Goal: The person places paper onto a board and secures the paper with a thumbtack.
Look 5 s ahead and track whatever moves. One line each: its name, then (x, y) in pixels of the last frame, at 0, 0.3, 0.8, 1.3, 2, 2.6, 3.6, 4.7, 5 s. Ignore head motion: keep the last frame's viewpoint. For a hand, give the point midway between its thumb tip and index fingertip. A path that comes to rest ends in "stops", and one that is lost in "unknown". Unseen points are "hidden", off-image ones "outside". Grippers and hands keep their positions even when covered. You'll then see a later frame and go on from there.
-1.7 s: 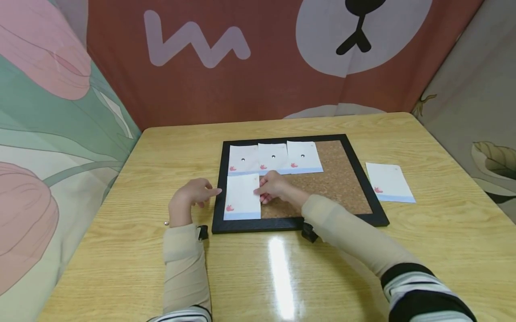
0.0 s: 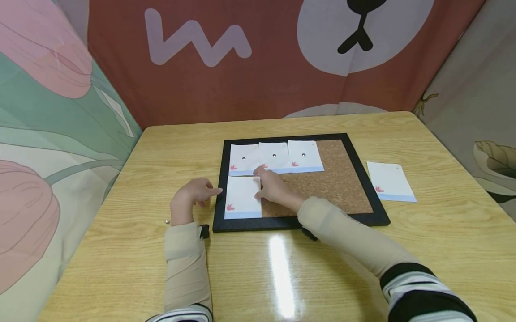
left hand: (218, 191) (218, 192) (220, 191) (221, 192) (222, 193) (214, 191) (173, 217) (170, 218) (169, 218)
right hand: (255, 187) (251, 198) (248, 199) (242, 199) (240, 195) (253, 201) stops

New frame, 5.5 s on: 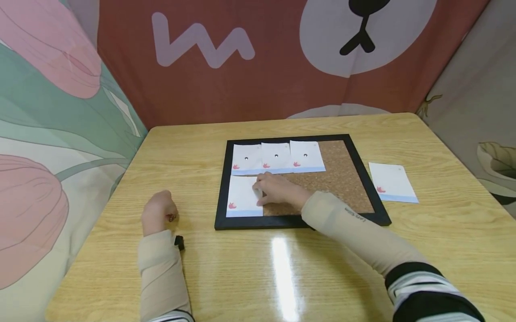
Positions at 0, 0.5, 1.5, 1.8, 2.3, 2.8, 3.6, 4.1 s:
small silver thumbtack: hidden hidden (203, 187) (221, 184) (224, 183) (235, 197) stops

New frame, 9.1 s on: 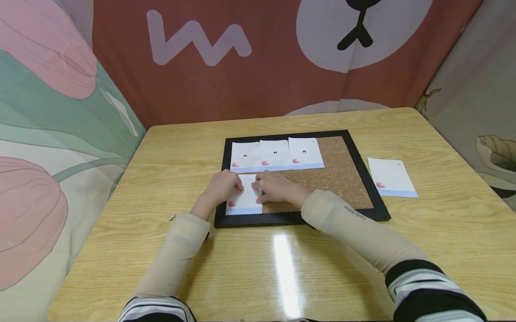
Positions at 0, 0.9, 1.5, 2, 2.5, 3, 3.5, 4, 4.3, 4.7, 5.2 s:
right hand: (256, 197) (256, 196) (257, 198) (257, 197) (256, 197) (256, 197) (257, 197) (256, 197) (255, 193) (268, 182) (306, 164)

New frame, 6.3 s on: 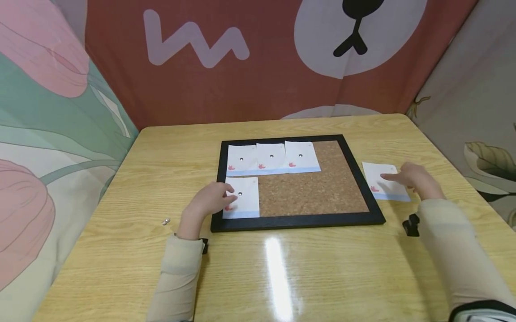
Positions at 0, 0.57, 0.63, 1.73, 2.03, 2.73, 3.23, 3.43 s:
white note paper with blue border: (386, 182) (387, 182) (387, 182) (387, 174) (386, 167) (385, 148) (348, 153) (330, 161)
right hand: (393, 179) (396, 181) (396, 181) (408, 174) unknown

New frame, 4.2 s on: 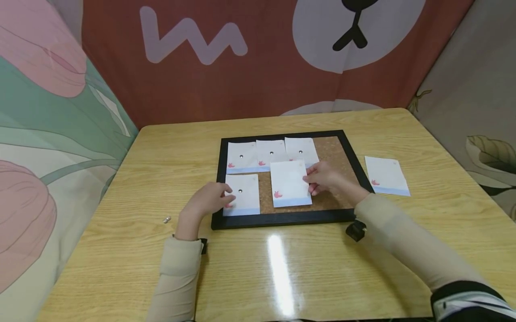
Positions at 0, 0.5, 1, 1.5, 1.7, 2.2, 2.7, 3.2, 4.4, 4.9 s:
white note paper with blue border: (290, 183) (281, 189) (278, 191) stops
left hand: (236, 197) (235, 197) (235, 197) (235, 197) (235, 197) (236, 197) (235, 197) (231, 198) (174, 211) (170, 220)
right hand: (307, 178) (297, 185) (293, 188) stops

